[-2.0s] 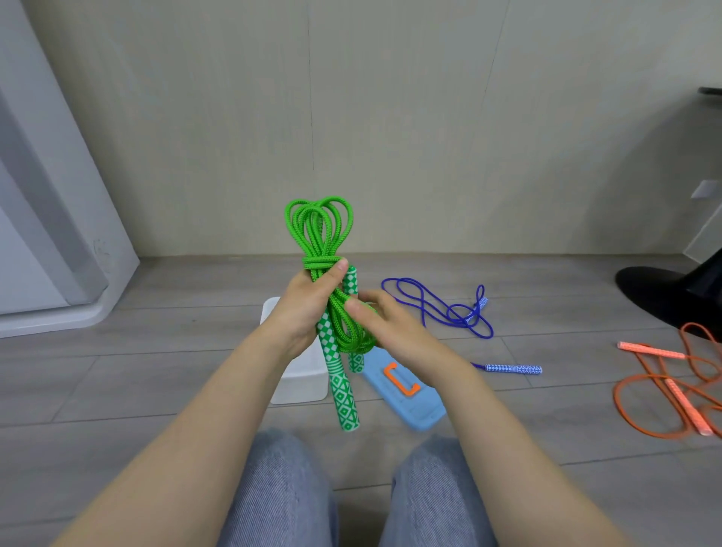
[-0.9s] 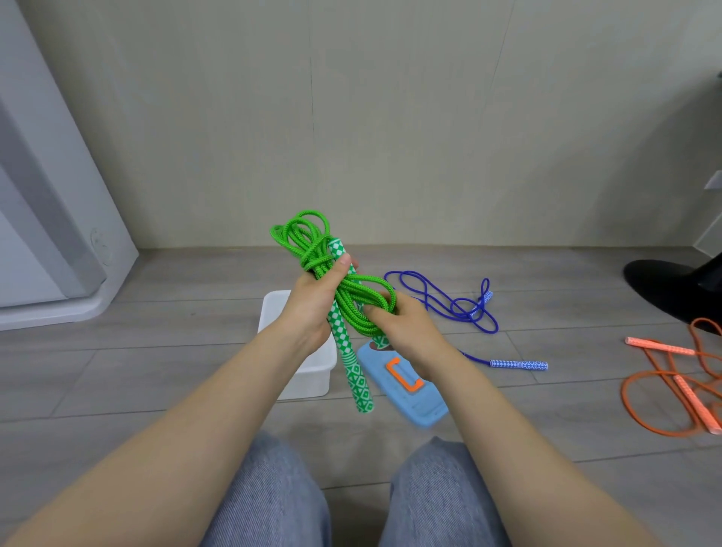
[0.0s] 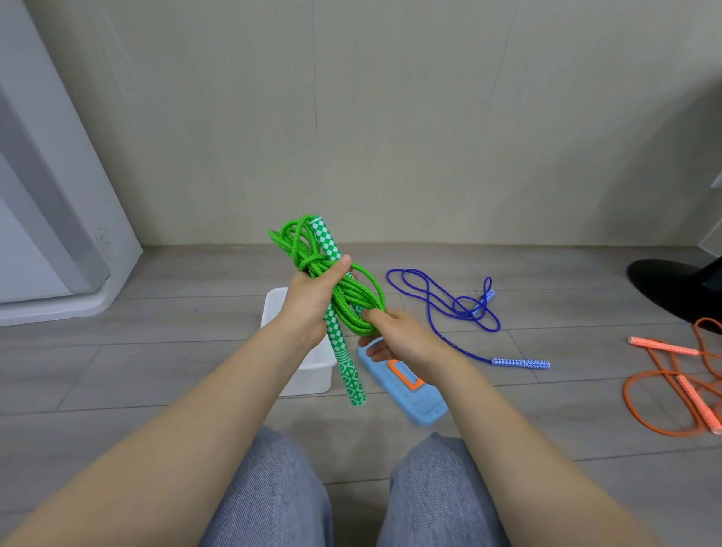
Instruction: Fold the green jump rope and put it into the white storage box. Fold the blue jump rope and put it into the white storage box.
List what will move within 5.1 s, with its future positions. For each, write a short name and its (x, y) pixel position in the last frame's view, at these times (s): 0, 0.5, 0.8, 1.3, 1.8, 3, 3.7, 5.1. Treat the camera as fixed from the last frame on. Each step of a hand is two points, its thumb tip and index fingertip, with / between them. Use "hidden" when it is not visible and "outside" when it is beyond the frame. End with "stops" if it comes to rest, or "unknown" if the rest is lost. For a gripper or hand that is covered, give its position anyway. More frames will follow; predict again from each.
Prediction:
green jump rope: (333, 280) (329, 287) (333, 291) (335, 283) (310, 281) (286, 316) (301, 274) (305, 321)
left hand: (349, 261)/(345, 264) (327, 256)/(336, 273) (342, 260)/(347, 276) (353, 270)/(364, 275) (303, 245)/(317, 254) (245, 275)/(258, 291) (271, 225)/(272, 244) (298, 349)/(300, 346)
right hand: (361, 312)/(356, 329) (347, 309)/(343, 317) (358, 322)/(351, 325) (357, 318)/(357, 308) (376, 335)/(378, 334) (390, 349)/(429, 360) (335, 366)/(344, 318) (311, 326)/(313, 319)

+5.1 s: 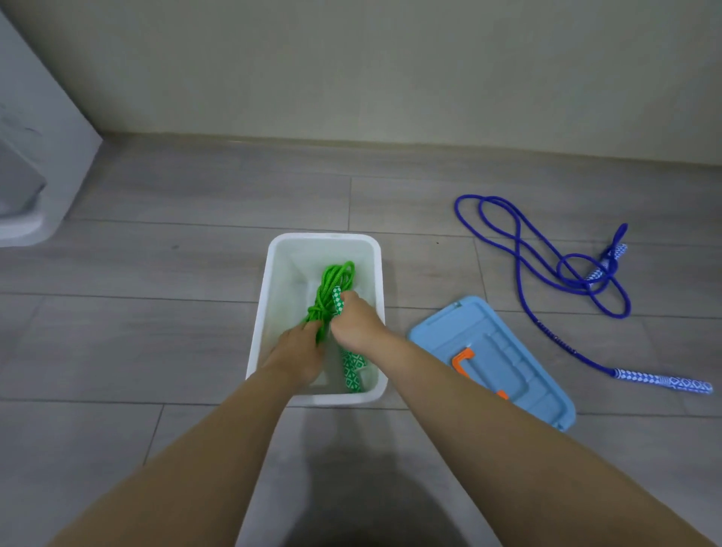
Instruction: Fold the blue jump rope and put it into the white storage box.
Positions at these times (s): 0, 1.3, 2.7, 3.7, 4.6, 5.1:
blue jump rope: (553, 268) (549, 270) (570, 367) (566, 344) (510, 348) (475, 306)
left hand: (317, 341)/(321, 330) (407, 343)/(414, 325) outside (596, 427)/(610, 402) (650, 382)/(706, 489) (368, 270)/(434, 319)
right hand: (340, 317)/(343, 296) (572, 380)/(585, 382) (678, 486)/(699, 371) outside (642, 459)/(592, 387) (650, 493)/(632, 504)

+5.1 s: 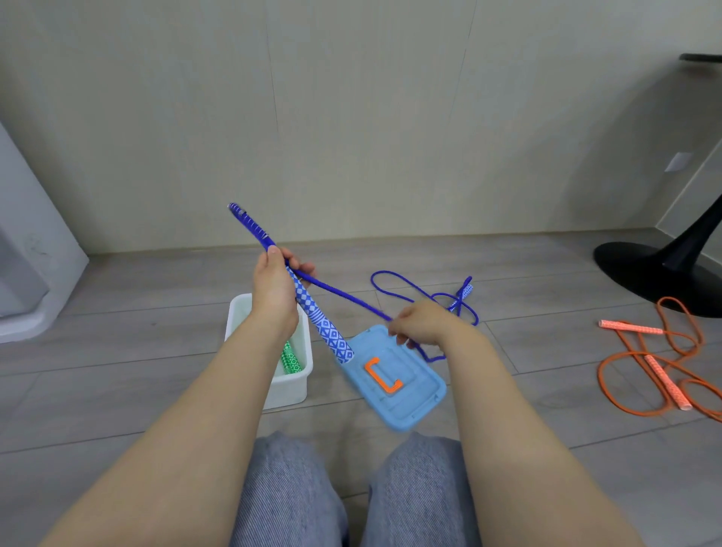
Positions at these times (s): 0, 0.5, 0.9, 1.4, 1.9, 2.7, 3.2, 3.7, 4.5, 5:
blue jump rope: (344, 295) (354, 295) (356, 286) (354, 287) (301, 262) (338, 279) (273, 273) (320, 285) (292, 291) (332, 287)
left hand: (275, 251)/(292, 257) (333, 272)/(342, 289) (364, 275)/(355, 304) (353, 284)/(353, 299) (301, 262)/(311, 266) (352, 271)/(356, 283) (253, 257)/(260, 255) (330, 283)/(326, 287) (300, 280)/(307, 295) (350, 278)/(348, 291)
right hand: (392, 326)/(393, 337) (390, 266)/(378, 256) (374, 270)/(377, 264) (378, 293)/(379, 280) (391, 274)/(386, 285) (350, 289)/(351, 288) (409, 330)/(415, 349) (391, 267)/(382, 273) (386, 310)/(390, 328) (363, 272)/(368, 270)

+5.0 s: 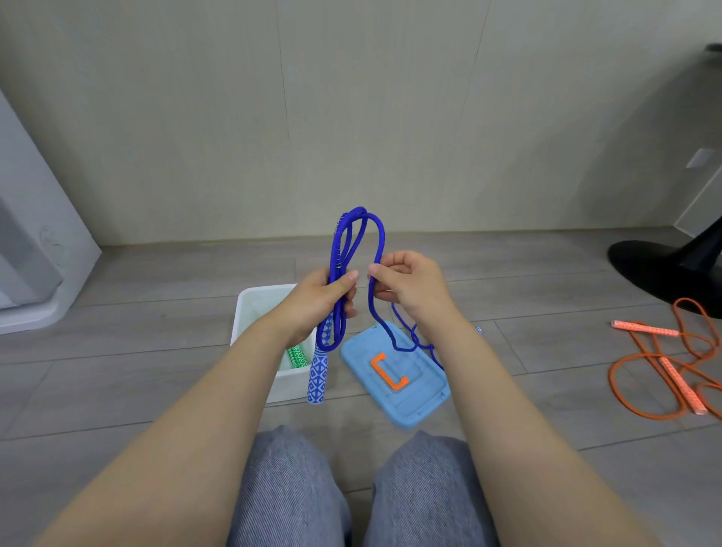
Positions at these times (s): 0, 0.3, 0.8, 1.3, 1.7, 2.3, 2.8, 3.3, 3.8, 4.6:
blue jump rope: (340, 282) (344, 284) (308, 257) (309, 275) (340, 282) (279, 269) (325, 272) (328, 283) (277, 264) (339, 287)
left hand: (358, 273)/(356, 287) (371, 293)/(368, 288) (317, 230)/(315, 257) (321, 252)/(330, 277) (356, 271)/(361, 289) (286, 250)/(286, 265) (344, 259)/(348, 266) (349, 273)/(348, 284) (282, 238)/(285, 256) (362, 285)/(372, 288)
right hand: (371, 268)/(376, 265) (368, 266)/(370, 269) (374, 360)/(365, 354) (396, 273)/(379, 287) (371, 281)/(361, 299) (409, 283)/(395, 291) (351, 287)/(360, 294) (343, 300)/(345, 306) (378, 324)/(377, 340) (380, 285)/(371, 297)

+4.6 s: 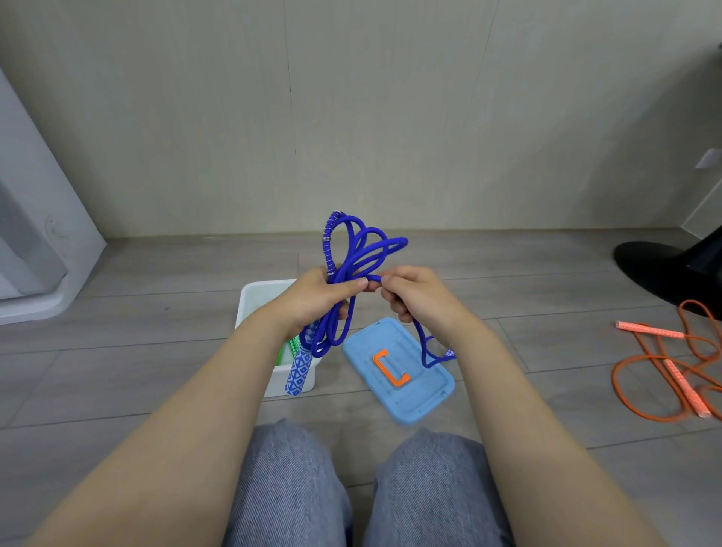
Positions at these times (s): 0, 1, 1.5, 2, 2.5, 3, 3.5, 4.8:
blue jump rope: (343, 282) (319, 266) (325, 270) (314, 268) (277, 247) (337, 286) (347, 284) (333, 324)
left hand: (366, 280)/(376, 283) (338, 247)/(349, 256) (351, 257)/(351, 272) (334, 247)/(334, 260) (291, 224)/(283, 238) (368, 279)/(368, 285) (377, 281)/(376, 278) (332, 338)/(324, 339)
right hand: (384, 281)/(375, 292) (361, 292)/(351, 294) (359, 283)/(349, 277) (369, 306)/(364, 313) (388, 309)/(397, 333) (394, 282)/(382, 299) (369, 296)/(387, 287) (335, 326)/(337, 345)

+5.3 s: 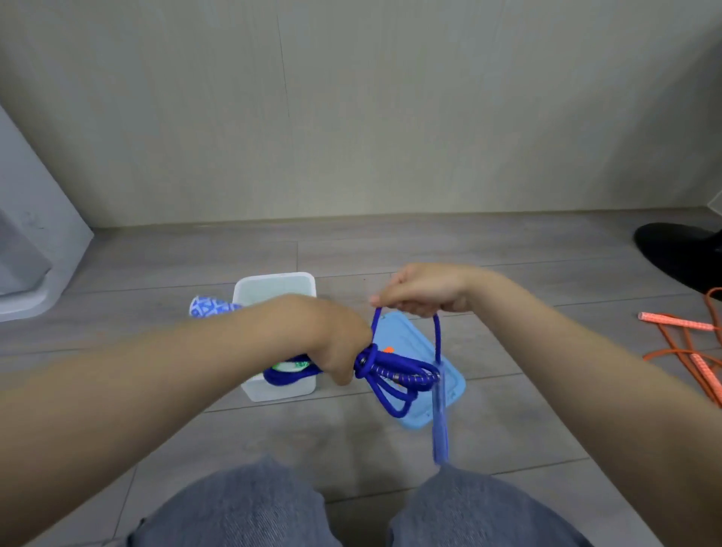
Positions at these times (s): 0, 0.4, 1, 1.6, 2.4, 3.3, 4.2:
blue jump rope: (361, 363) (350, 297) (348, 365) (320, 295) (310, 268) (313, 260) (346, 263)
left hand: (346, 367)/(338, 358) (350, 315)/(337, 306) (330, 365)/(326, 366) (340, 291)/(341, 290) (319, 254)/(325, 254) (327, 259)/(329, 250) (357, 263)/(365, 254)
right hand: (366, 304)/(399, 301) (353, 351)/(371, 375) (350, 325)/(374, 336) (340, 309)/(345, 326) (368, 310)/(381, 307) (350, 288)/(356, 271) (382, 311)/(374, 281)

